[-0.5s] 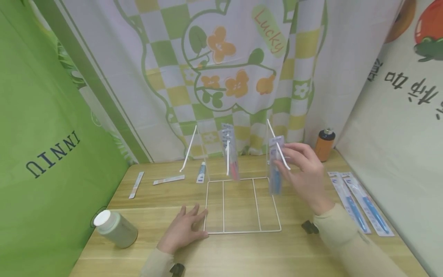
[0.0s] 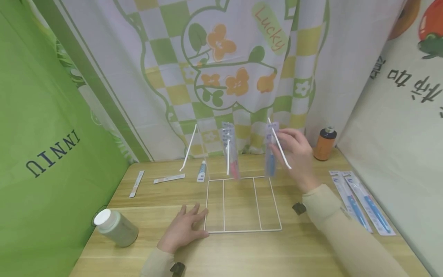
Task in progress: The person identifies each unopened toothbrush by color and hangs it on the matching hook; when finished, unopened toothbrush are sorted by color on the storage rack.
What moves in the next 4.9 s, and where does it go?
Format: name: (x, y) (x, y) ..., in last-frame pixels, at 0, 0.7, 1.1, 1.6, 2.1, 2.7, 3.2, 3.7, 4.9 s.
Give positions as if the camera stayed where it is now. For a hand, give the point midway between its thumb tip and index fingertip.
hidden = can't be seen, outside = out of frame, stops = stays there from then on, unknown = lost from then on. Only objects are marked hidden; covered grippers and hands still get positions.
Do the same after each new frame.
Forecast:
packaged blue toothbrush: (271, 151) (269, 144) stops
right hand: (275, 140) (272, 134) (272, 134) (272, 134) (279, 138) (316, 153) (335, 170) (339, 179) (337, 178)

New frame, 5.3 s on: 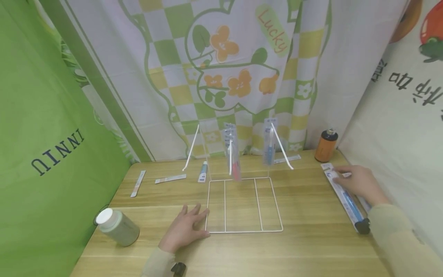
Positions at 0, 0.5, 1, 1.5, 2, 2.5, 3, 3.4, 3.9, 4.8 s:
packaged blue toothbrush: (344, 198) (330, 189) (314, 187) (307, 196) (299, 198) (291, 187) (280, 169) (276, 159) (273, 152) (272, 149)
right hand: (334, 172) (325, 165) (314, 167) (311, 181) (301, 184) (292, 175) (284, 157) (280, 148) (277, 141) (277, 140)

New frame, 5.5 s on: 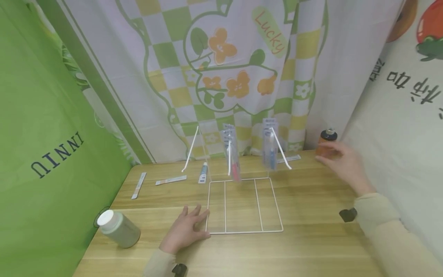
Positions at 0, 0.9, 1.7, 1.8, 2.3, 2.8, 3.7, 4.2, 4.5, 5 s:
packaged blue toothbrush: hidden (369, 204) (366, 204) (366, 204) (362, 201) (341, 189) (307, 194) (300, 200) (292, 192) (281, 167)
right hand: (319, 151) (357, 177) (355, 181) (355, 181) (351, 174) (335, 165) (310, 176) (302, 185) (294, 180) (282, 158)

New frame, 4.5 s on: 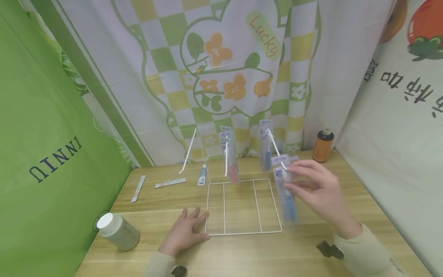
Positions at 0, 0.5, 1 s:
packaged blue toothbrush: (285, 191) (275, 167) (271, 158)
right hand: (290, 179) (279, 158) (275, 149)

